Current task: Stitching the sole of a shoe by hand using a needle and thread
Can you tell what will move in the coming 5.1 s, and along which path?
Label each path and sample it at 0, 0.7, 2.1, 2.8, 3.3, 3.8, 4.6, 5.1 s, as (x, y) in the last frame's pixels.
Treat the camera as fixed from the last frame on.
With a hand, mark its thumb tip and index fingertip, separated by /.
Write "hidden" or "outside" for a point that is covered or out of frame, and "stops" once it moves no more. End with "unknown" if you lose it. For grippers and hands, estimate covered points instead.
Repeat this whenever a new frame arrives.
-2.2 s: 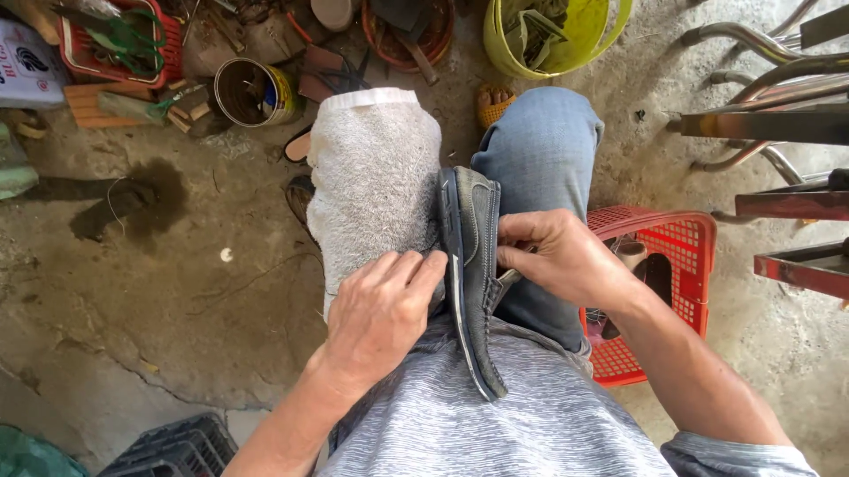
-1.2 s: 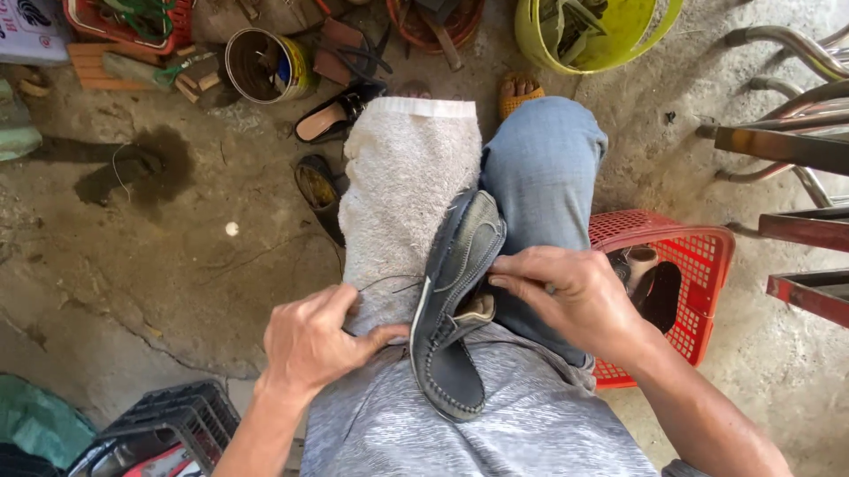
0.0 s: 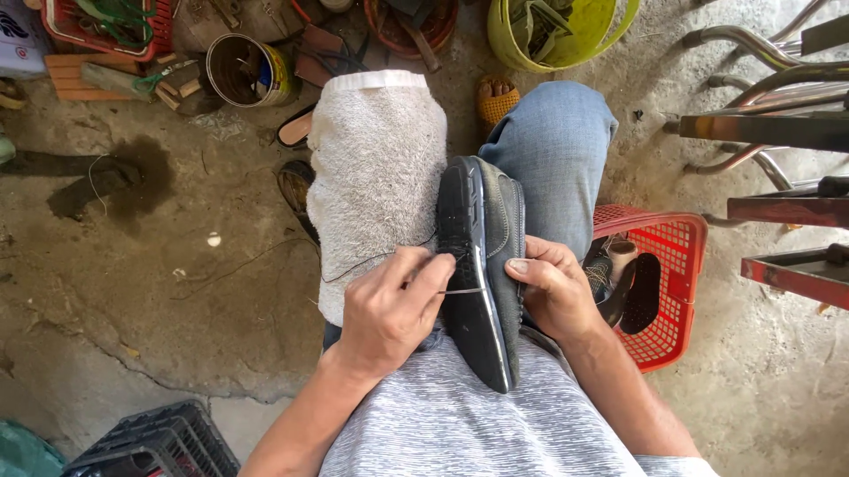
dark gray leather loafer: (480, 269) (482, 268) (488, 266) (485, 275) (509, 279) (552, 303) (486, 273) (481, 268)
stitching awl needle: (451, 291) (365, 405) (428, 293) (444, 314) (452, 315) (536, 306) hidden hidden
black sewing thread: (371, 260) (383, 259) (337, 275) (375, 260) (364, 260) (402, 255) (368, 275) (408, 276)
left hand: (443, 271)/(451, 262) (395, 341)/(359, 382) (432, 256)/(411, 258) (445, 283)/(411, 320) (449, 277)/(412, 317) (528, 266)/(555, 255) (194, 336)/(189, 337) (177, 338)/(144, 328)
right hand: (511, 267)/(498, 266) (502, 263)/(487, 258) (585, 275)/(581, 267) (498, 241)/(499, 257) (548, 245)/(534, 238) (592, 263)/(570, 256) (509, 252)/(496, 246) (539, 277)/(534, 240)

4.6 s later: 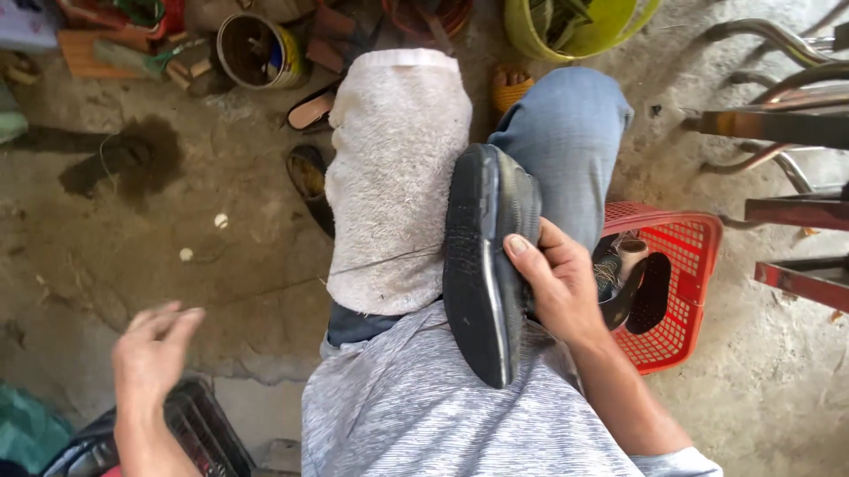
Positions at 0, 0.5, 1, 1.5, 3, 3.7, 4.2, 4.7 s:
dark gray leather loafer: (488, 262) (483, 257) (493, 254) (496, 250) (564, 302) (565, 308) (518, 254) (482, 248)
stitching awl needle: hidden hidden hidden hidden hidden (580, 338) (488, 283) (447, 262)
black sewing thread: (371, 264) (411, 264) (350, 293) (348, 276) (389, 278) (389, 278) hidden hidden
left hand: (197, 316)/(192, 317) (180, 318)/(149, 306) (437, 285)/(448, 264) (449, 276)/(474, 251) (499, 316)/(513, 279) (526, 364)/(580, 341) (436, 310)/(479, 283) (425, 292)/(461, 256)
right hand: (513, 242)/(500, 235) (543, 268)/(539, 231) (607, 264)/(603, 287) (656, 194)/(651, 223) (626, 319)/(585, 278) (625, 341)/(583, 305) (531, 291)/(524, 279) (485, 291)/(486, 262)

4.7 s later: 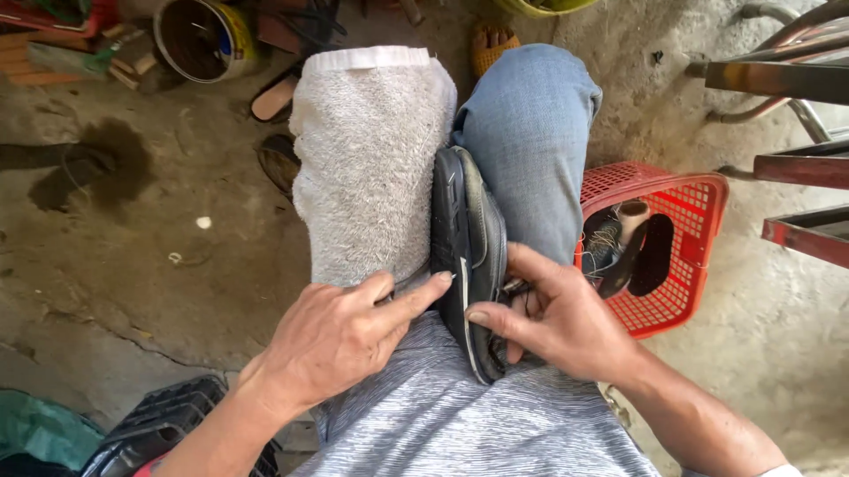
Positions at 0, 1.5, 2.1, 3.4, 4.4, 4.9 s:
dark gray leather loafer: (470, 260) (472, 249) (413, 307) (445, 279) (446, 213) (450, 215)
stitching awl needle: (431, 282) (438, 268) (340, 295) hidden hidden hidden
left hand: (411, 316)/(446, 276) (431, 288)/(444, 251) (356, 303)/(366, 293) (391, 290)/(422, 260) unknown
right hand: (474, 314)/(474, 279) (474, 313)/(478, 292) (492, 300)/(482, 274) (468, 273)/(453, 260) (485, 274)/(470, 276) (479, 270)/(464, 273)

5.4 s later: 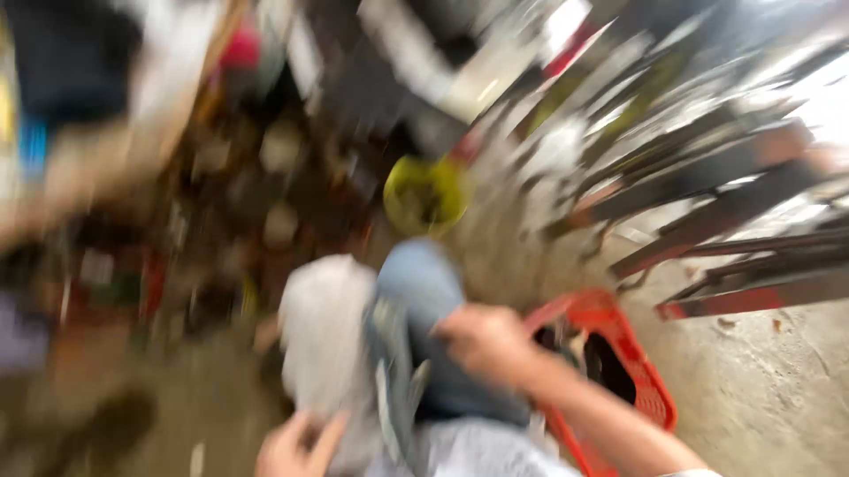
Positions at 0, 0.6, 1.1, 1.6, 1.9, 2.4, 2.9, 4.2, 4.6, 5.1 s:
dark gray leather loafer: (395, 382) (376, 374) (391, 372) (396, 373) (405, 371) (405, 371) (404, 368) (421, 372) (408, 370) (406, 373)
stitching awl needle: hidden (320, 417) (317, 452) (276, 459) (252, 462) (324, 407) (346, 410) (388, 391) outside outside
black sewing thread: hidden (338, 380) (341, 404) (322, 424) (325, 415) (309, 450) (291, 424) (300, 436) (360, 423) (358, 434)
left hand: (348, 430)/(331, 452) (338, 408)/(334, 392) (344, 439)/(337, 452) (321, 476)/outside (286, 433)/(283, 444) (356, 389)/(345, 372) (367, 387)/(364, 384) (379, 374)/(383, 367) outside outside
right hand: (454, 348)/(435, 339) (377, 425)/(382, 335) (384, 416)/(363, 371) (384, 417)/(365, 365) (438, 366)/(424, 329) (545, 285)/(533, 288) (384, 362)/(394, 303) (430, 354)/(429, 307) (415, 359)/(418, 304) (466, 347)/(471, 359)

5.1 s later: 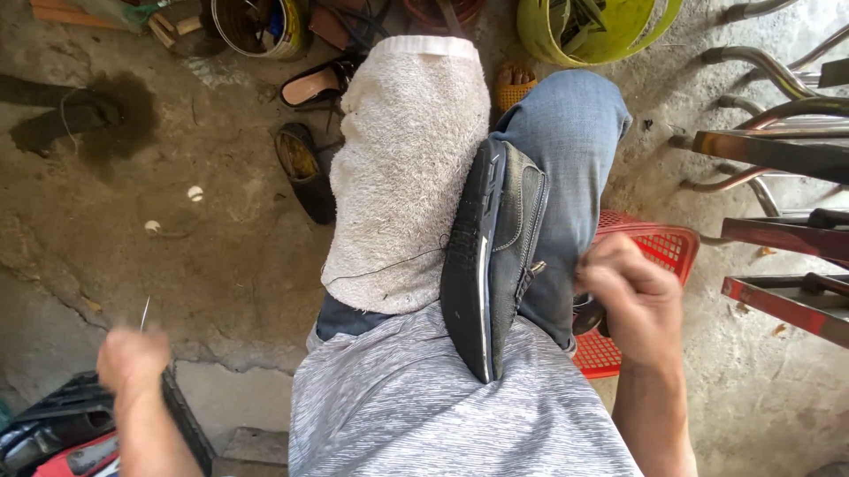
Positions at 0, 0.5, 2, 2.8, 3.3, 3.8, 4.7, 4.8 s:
dark gray leather loafer: (491, 257) (497, 252) (531, 305) (586, 324) (572, 298) (501, 258) (511, 248) (511, 248)
stitching awl needle: (143, 318) (444, 308) (509, 408) (629, 386) (573, 336) (465, 278) hidden hidden
black sewing thread: (385, 268) (357, 265) hidden (420, 271) (420, 271) hidden hidden hidden
left hand: (151, 318)/(129, 325) (446, 282)/(463, 268) (495, 402)/(504, 356) (576, 401)/(626, 389) (518, 346)/(573, 336) (418, 301)/(465, 273) (441, 280)/(489, 257) (443, 283)/(490, 257)
right hand: (588, 268)/(587, 286) (660, 216)/(647, 237) (586, 347)/(561, 311) (658, 377)/(623, 336) (626, 343)/(604, 317) (513, 312)/(500, 261) (514, 288)/(503, 250) (512, 288)/(503, 250)

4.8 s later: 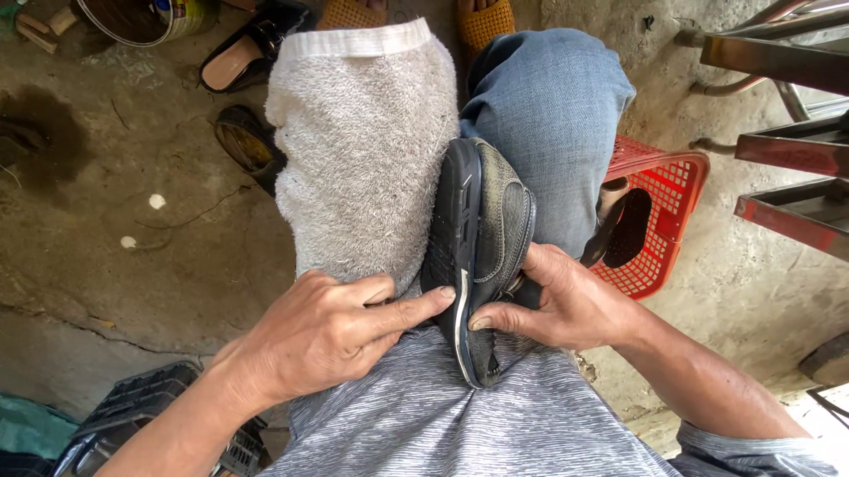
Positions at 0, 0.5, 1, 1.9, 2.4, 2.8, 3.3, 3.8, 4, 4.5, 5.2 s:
dark gray leather loafer: (479, 257) (476, 259) (477, 261) (400, 417) (451, 310) (457, 300) (470, 284) (471, 283) (471, 283) (474, 281) (476, 276)
stitching awl needle: hidden hidden hidden hidden hidden (416, 327) (429, 307) (429, 305) (435, 303) (441, 297) hidden
black sewing thread: hidden hidden hidden (439, 346) (401, 318) (401, 307) (406, 313) stops
left hand: (404, 322)/(449, 290) (412, 320)/(450, 289) (426, 313)/(451, 290) (369, 378)/(378, 380) (421, 350)/(412, 329) (431, 339)/(379, 344) (411, 333)/(417, 301) (390, 336)/(427, 297) (393, 337)/(432, 295) (407, 338)/(439, 290) (416, 331)/(450, 287)
right hand: (476, 327)/(464, 276) (474, 326)/(462, 276) (475, 328)/(464, 275) outside (463, 379)/(477, 332) (468, 359)/(482, 331) (479, 320)/(467, 303) (483, 329)/(455, 302) (487, 330)/(458, 304) (487, 322)/(471, 313) (490, 314)/(486, 314)

